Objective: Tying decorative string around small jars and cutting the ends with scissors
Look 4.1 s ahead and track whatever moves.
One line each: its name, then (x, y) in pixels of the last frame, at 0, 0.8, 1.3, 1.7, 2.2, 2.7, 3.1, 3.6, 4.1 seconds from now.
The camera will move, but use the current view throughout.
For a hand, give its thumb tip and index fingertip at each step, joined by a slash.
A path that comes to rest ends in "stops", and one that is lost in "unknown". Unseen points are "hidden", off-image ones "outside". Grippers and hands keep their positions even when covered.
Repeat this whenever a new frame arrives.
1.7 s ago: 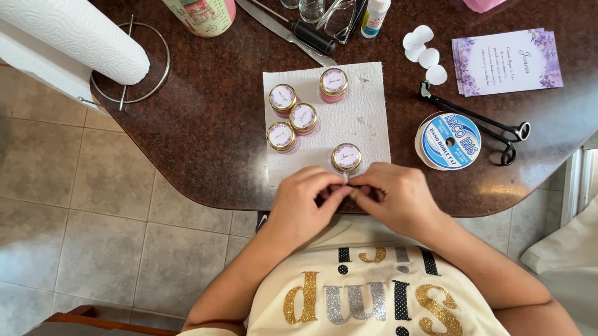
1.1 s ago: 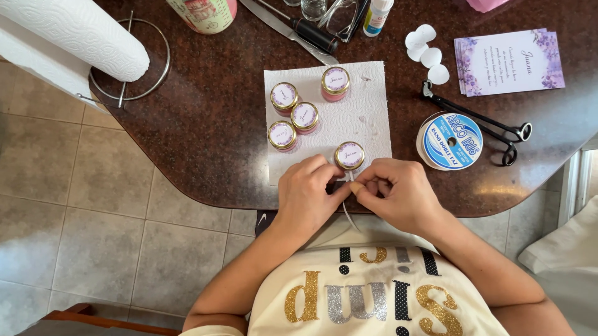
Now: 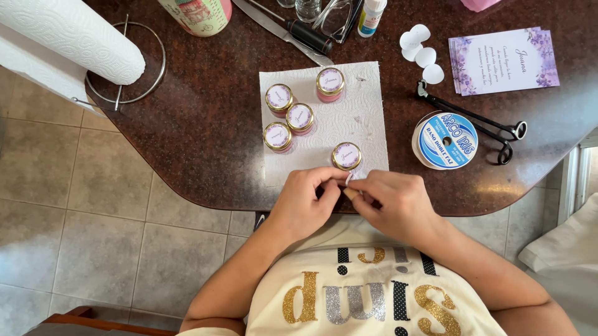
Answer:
thin white ribbon: (348, 179) (342, 182) (321, 174) (332, 175) (339, 168) (344, 170) (342, 171) (343, 175) (338, 175)
left hand: (333, 182)/(351, 180) (338, 175)/(338, 184) (322, 166)/(317, 173) (332, 169)/(328, 172) (326, 164)/(321, 174) (332, 181)/(324, 167) (331, 173)/(331, 173) (330, 177)/(335, 180) (338, 185)/(337, 171)
right hand: (356, 189)/(347, 186) (345, 189)/(352, 179) (371, 176)/(368, 171) (342, 193)/(339, 175) (354, 174)/(353, 171) (355, 183)/(359, 165) (359, 182)/(355, 176) (366, 192)/(357, 182) (351, 176)/(346, 173)

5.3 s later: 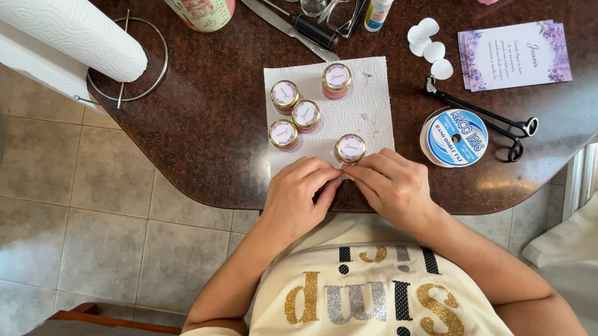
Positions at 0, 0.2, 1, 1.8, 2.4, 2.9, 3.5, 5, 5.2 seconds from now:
small pink candle jar with gold lid: (350, 149) (350, 149) (350, 149) (350, 149) (350, 149) (350, 149) (350, 149) (375, 103) (370, 91)
thin white ribbon: (343, 172) (334, 173) (345, 172) (344, 168) (346, 168) (349, 173) (349, 167) (393, 104) (385, 93)
left hand: (338, 178)/(343, 174) (327, 176)/(332, 165) (346, 183)/(344, 187) (341, 171)/(339, 165) (344, 172)/(336, 169) (347, 172)/(327, 172) (334, 163)/(324, 176) (383, 131)/(380, 79) (385, 120)/(385, 66)
right hand: (353, 170)/(348, 169) (356, 170)/(351, 169) (352, 168)/(350, 168) (352, 168)/(350, 167) (356, 170)/(349, 169) (359, 171)/(355, 167) (369, 160)/(368, 165) (384, 144)/(399, 73) (385, 105)/(391, 86)

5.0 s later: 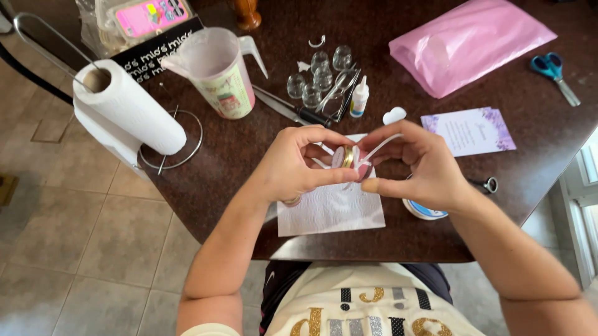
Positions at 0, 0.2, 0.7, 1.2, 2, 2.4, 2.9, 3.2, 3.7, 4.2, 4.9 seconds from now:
small pink candle jar with gold lid: (351, 161) (349, 154) (343, 153) (345, 151) (359, 150) (358, 155) (357, 144) (346, 136) (348, 143) stops
thin white ribbon: (363, 161) (360, 155) (357, 156) (357, 150) (373, 160) (370, 165) (369, 151) (361, 143) (361, 151) stops
left hand: (357, 180)/(353, 146) (359, 173)/(357, 138) (350, 169)/(344, 136) (348, 165)/(342, 132) (365, 164)/(366, 131) (356, 167)/(367, 138) (360, 146)/(372, 124) (347, 140)/(360, 123) (359, 155)/(359, 126) stops
right hand: (362, 191)/(366, 142) (361, 164)/(364, 151) (350, 162)/(357, 155) (350, 171)/(357, 144) (371, 167)/(364, 151) (370, 174)/(357, 153) (364, 166)/(369, 145) (368, 161)/(376, 136) (367, 156)/(372, 153) (366, 155)/(371, 156) (362, 163)/(367, 166)

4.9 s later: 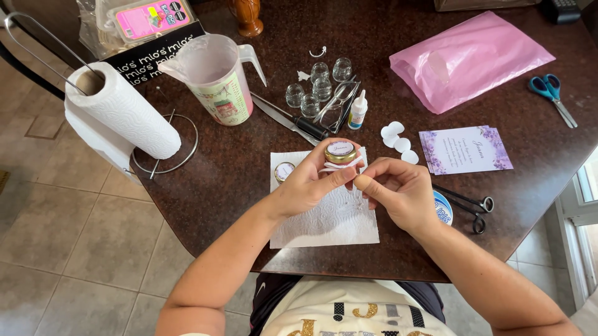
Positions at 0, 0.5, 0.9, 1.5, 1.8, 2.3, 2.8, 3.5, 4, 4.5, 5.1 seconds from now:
small pink candle jar with gold lid: (341, 157) (341, 159) (342, 161) (341, 162) (341, 163) (334, 156) (348, 167) (362, 159) (364, 158) (370, 151) (372, 157)
thin white ribbon: (354, 166) (353, 170) (356, 175) (354, 178) (355, 179) (352, 176) (366, 184) (367, 176) (364, 172) (368, 165) (372, 170)
left hand: (354, 171)/(358, 145) (352, 173)/(357, 141) (354, 176)/(360, 145) (353, 177)/(361, 147) (353, 178)/(362, 148) (346, 173)/(352, 139) (361, 186)/(369, 142) (358, 173)/(347, 175) (358, 168)/(353, 169) (362, 176)/(351, 164) (362, 176)/(358, 173)
right hand: (358, 180)/(362, 182) (358, 185)/(361, 189) (360, 187)/(365, 192) (361, 189)/(367, 193) (363, 191)/(371, 194) (359, 198)/(359, 189) (345, 197)/(350, 158) (350, 185)/(362, 151) (348, 188)/(357, 151) (361, 174)/(363, 139) (362, 172)/(364, 147)

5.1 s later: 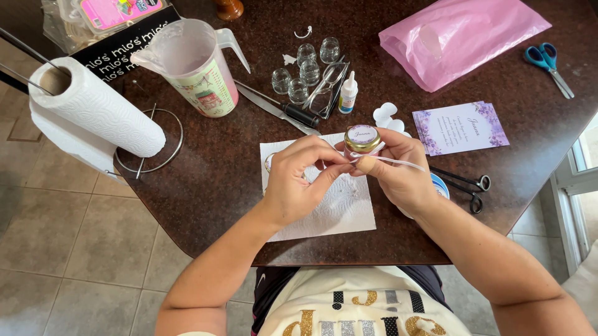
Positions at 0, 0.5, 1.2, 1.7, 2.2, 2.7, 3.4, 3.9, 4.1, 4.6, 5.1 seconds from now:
small pink candle jar with gold lid: (363, 143) (374, 137) (354, 155) (357, 165) (351, 168) (319, 212) (327, 222) stops
thin white ribbon: (363, 157) (369, 153) (351, 171) (355, 183) (348, 186) (327, 226) (329, 238) (331, 236) (331, 236) stops
left hand: (352, 164)/(348, 161) (347, 161)/(343, 163) (347, 193)/(339, 173) (350, 190)/(347, 192) (343, 197)/(338, 195) (329, 230)/(286, 191) (327, 243)/(315, 237) (325, 235)/(319, 241) (325, 234)/(321, 242) (328, 239)/(308, 212) (338, 237)/(320, 186)
right hand: (353, 160)/(354, 133) (362, 154)/(366, 126) (339, 179)/(342, 139) (347, 188)/(349, 153) (344, 191)/(343, 156) (348, 266)/(338, 174) (342, 242)/(343, 232) (343, 237)/(344, 235) (342, 235)/(344, 235) (344, 241)/(344, 236) (342, 235)/(347, 231)

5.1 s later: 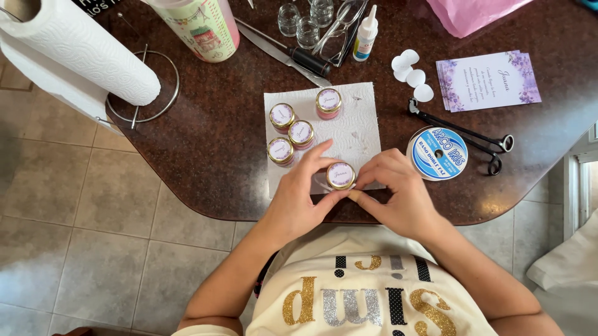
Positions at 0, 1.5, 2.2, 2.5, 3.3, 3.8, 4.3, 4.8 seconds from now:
small pink candle jar with gold lid: (340, 176) (331, 162) (336, 169) (335, 171) (340, 148) (343, 149) (332, 143) (342, 138)
thin white ribbon: (344, 190) (339, 157) (345, 170) (345, 172) (335, 143) (337, 145) (330, 138) (341, 139)
black wick-trimmer scissors: (462, 134) (490, 197) (411, 208) (408, 209) (444, 147) (354, 162) (401, 165) (389, 204)
left hand: (347, 194)/(330, 139) (334, 169)/(324, 140) (349, 184)/(337, 151) (349, 185)/(335, 150) (339, 152)/(330, 124) (351, 161)/(333, 133) (334, 150)/(323, 125) (346, 153)/(332, 118)
right hand: (352, 192)/(357, 188) (523, 235)/(491, 192) (454, 250)/(420, 221) (444, 248)/(425, 231) (380, 206)/(392, 180) (354, 183)/(377, 164) (412, 205)/(415, 181) (402, 252)/(406, 207)

